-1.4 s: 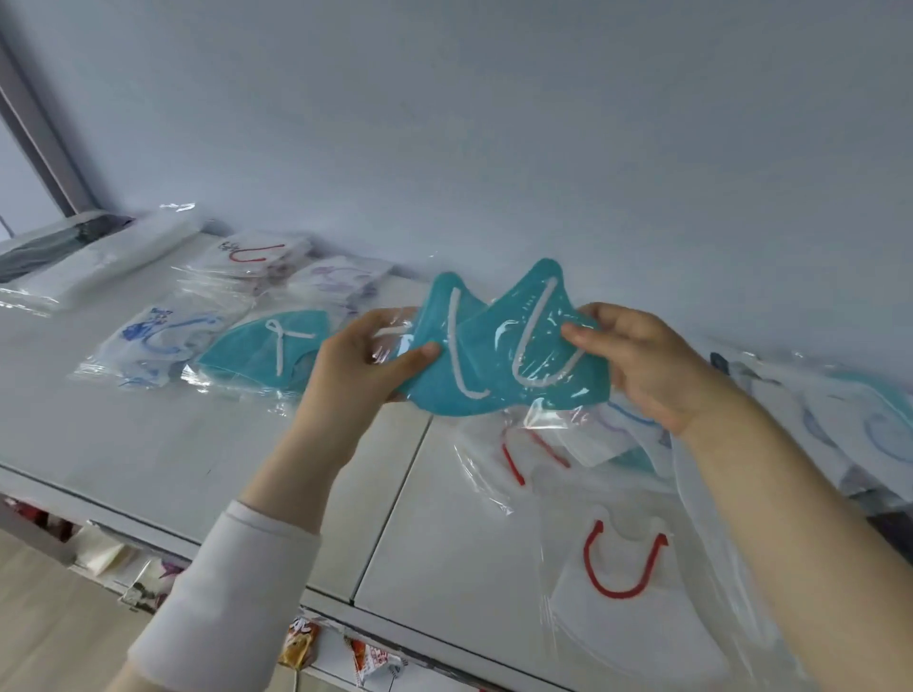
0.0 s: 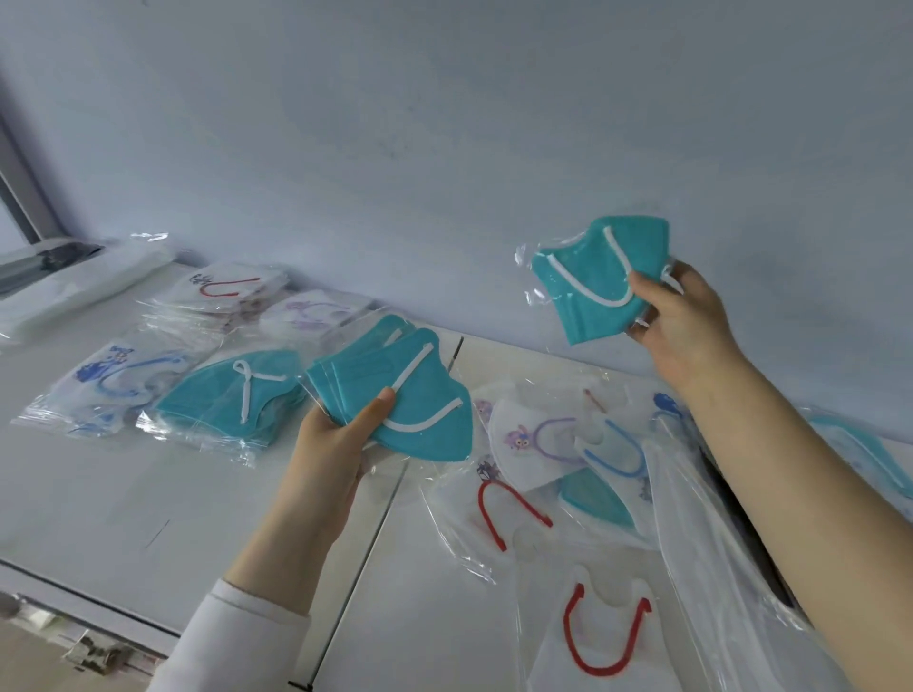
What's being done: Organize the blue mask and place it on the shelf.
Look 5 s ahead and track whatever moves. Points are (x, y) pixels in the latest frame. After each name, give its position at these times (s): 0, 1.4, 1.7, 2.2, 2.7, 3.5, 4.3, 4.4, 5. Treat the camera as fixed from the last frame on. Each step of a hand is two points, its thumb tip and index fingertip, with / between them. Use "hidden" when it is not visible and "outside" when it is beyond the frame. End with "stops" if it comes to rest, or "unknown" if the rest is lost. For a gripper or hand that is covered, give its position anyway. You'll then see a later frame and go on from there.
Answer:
stack of teal masks: (392, 392) (525, 491) (460, 482) (393, 539) outside outside outside outside (77, 342)
left hand: (386, 388)/(384, 371) (525, 529)/(499, 451) (455, 482)/(419, 439) (382, 550)/(350, 494) outside outside outside outside (103, 291)/(128, 281)
right hand: (622, 273)/(635, 254) (533, 484)/(555, 445) (469, 492)/(511, 465) (413, 534)/(436, 509) outside outside outside outside (176, 422)/(174, 418)

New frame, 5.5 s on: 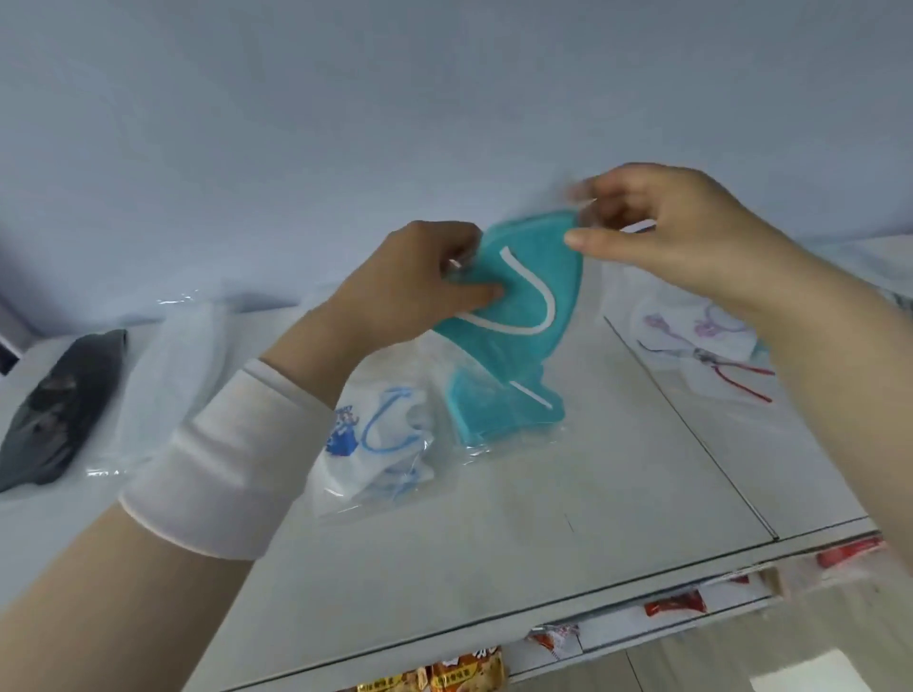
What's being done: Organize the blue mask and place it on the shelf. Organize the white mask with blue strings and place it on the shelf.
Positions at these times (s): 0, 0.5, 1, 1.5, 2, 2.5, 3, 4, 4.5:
stack of teal masks: (516, 290) (527, 258) (525, 313) (514, 342) (498, 380) (485, 382) stops
stack of white masks with blue strings: (758, 311) (758, 311) (758, 311) (758, 311) (758, 311) (758, 311) (758, 311) (703, 277) (610, 320)
left hand: (508, 292)/(466, 289) (458, 235)/(485, 249) (496, 266)/(504, 248) (520, 292)/(503, 265) (506, 337)/(484, 304) (560, 302)/(549, 273) (768, 337)/(723, 300) (754, 280)/(712, 284) (630, 304)/(643, 308)
right hand: (558, 236)/(556, 195) (546, 277)/(534, 265) (502, 332)/(478, 346) (545, 352)/(570, 344) (530, 385)/(554, 380) (611, 375)/(628, 362) (881, 378)/(885, 345) (760, 265)/(763, 276) (732, 357)/(699, 317)

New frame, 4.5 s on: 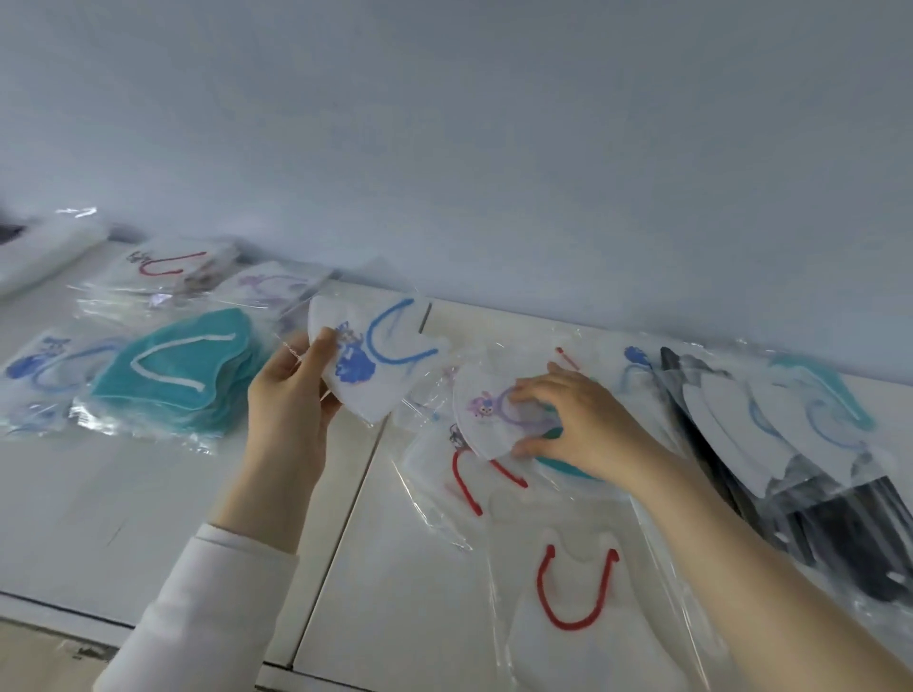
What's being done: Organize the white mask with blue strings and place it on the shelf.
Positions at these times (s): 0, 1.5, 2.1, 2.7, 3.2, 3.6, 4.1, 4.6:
stack of white masks with blue strings: (371, 350) (653, 410) (691, 434) (652, 397) (685, 443) (673, 455) (641, 440) (720, 474)
left hand: (331, 330)/(339, 338) (648, 366)/(669, 382) (696, 409)/(722, 425) (669, 368)/(695, 386) (696, 404)/(725, 423) (681, 422)/(699, 438) (646, 406)/(672, 426) (747, 419)/(771, 441)
right hand: (507, 446)/(504, 386) (775, 507)/(791, 448) outside outside (859, 543)/outside (869, 559)/(906, 502) outside outside

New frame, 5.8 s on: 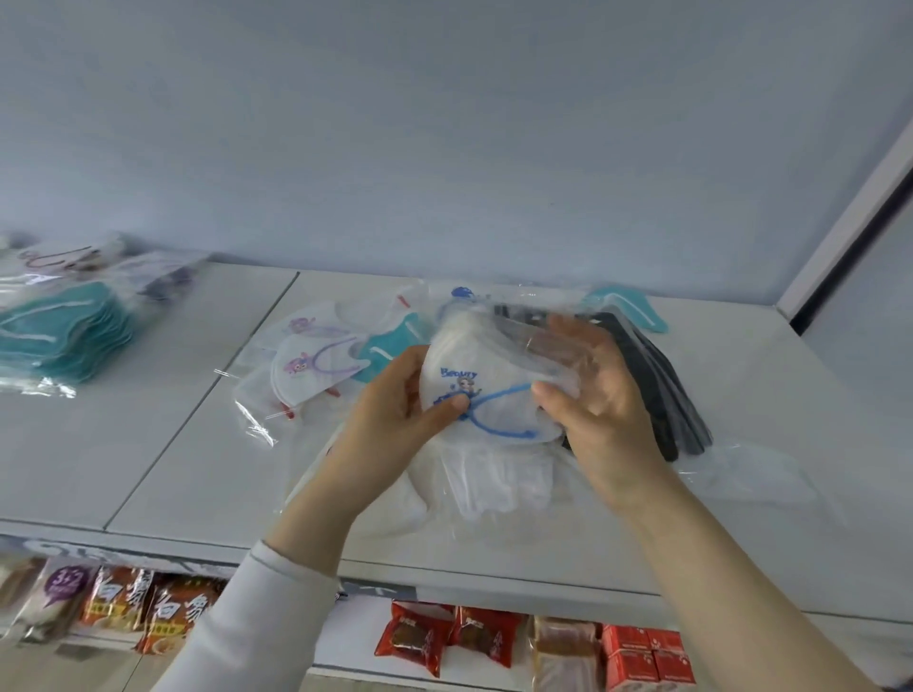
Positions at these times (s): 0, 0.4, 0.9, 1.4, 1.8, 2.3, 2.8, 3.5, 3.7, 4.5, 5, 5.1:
stack of white masks with blue strings: (496, 388) (489, 401) (354, 306) (322, 303) (303, 306) (317, 305) (376, 320) (483, 378) (453, 383) (302, 445) outside outside
left hand: (481, 400)/(458, 366) (476, 411)/(456, 388) (345, 310)/(340, 304) (311, 306)/(303, 304) (295, 313)/(291, 307) (308, 311)/(302, 308) (369, 312)/(359, 310) (486, 395)/(461, 356) (448, 406)/(422, 360) (280, 481)/(263, 451) outside outside
right hand: (525, 390)/(543, 332) (496, 392)/(521, 368) (447, 325)/(472, 287) (425, 296)/(432, 269) (442, 257)/(438, 249) (520, 166)/(521, 160) (583, 246)/(582, 242) (466, 314)/(482, 227) (482, 378)/(498, 313) (341, 435)/(350, 415) outside outside

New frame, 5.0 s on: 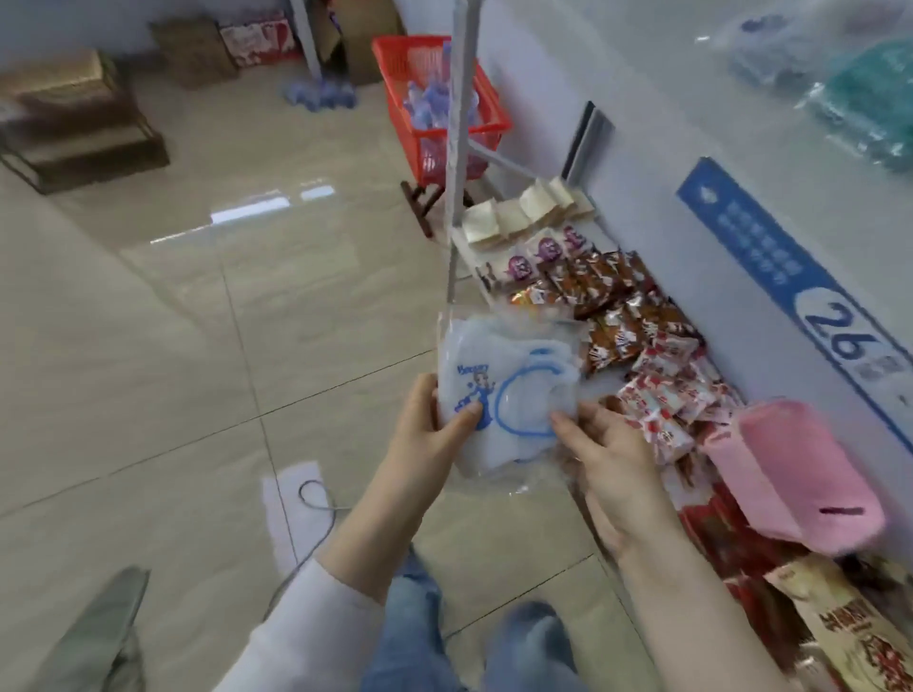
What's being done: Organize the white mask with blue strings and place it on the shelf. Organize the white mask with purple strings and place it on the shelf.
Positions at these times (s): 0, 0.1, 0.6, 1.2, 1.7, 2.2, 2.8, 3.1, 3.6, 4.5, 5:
stack of white masks with blue strings: (506, 397) (443, 395) (365, 288) outside outside (803, 38) (792, 34) stops
left hand: (480, 403)/(476, 382) (405, 404)/(403, 391) (331, 297)/(331, 291) outside outside (772, 18)/(758, 24) outside outside outside outside outside
right hand: (545, 414)/(543, 403) (473, 406)/(472, 398) (391, 285)/(394, 275) outside outside (847, 27)/(888, 15) outside outside outside outside outside

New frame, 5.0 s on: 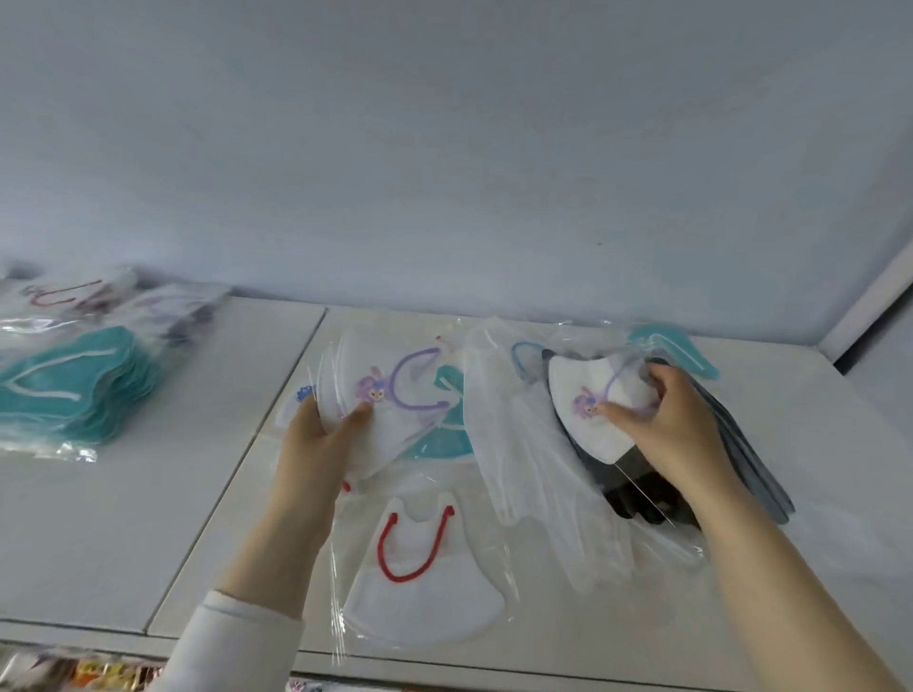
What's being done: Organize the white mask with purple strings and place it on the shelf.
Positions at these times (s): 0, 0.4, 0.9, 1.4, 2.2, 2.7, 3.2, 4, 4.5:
stack of white masks with purple strings: (382, 392) (461, 373) (273, 332) (271, 337) (275, 340) (306, 336) (302, 354) (336, 433) outside
single white mask with blue strings: (528, 357) (528, 357) (528, 357) (528, 357) (491, 255) (543, 237) (484, 389) (471, 413) (471, 413)
long plain white folded mask: (496, 421) (496, 421) (496, 421) (496, 421) (461, 339) (405, 348) (405, 348) hidden hidden
left hand: (366, 405)/(368, 389) (445, 386)/(446, 373) (278, 355)/(283, 342) (275, 354)/(280, 340) (282, 352)/(290, 339) (309, 352)/(319, 341) (305, 373)/(314, 361) (286, 450)/(279, 443) outside
right hand: (589, 400)/(629, 368) (504, 372)/(552, 346) (491, 340)/(505, 317) (480, 320)/(492, 300) (525, 237)/(514, 241) (560, 259)/(564, 254) (553, 377)/(521, 360) (366, 430)/(368, 429) outside

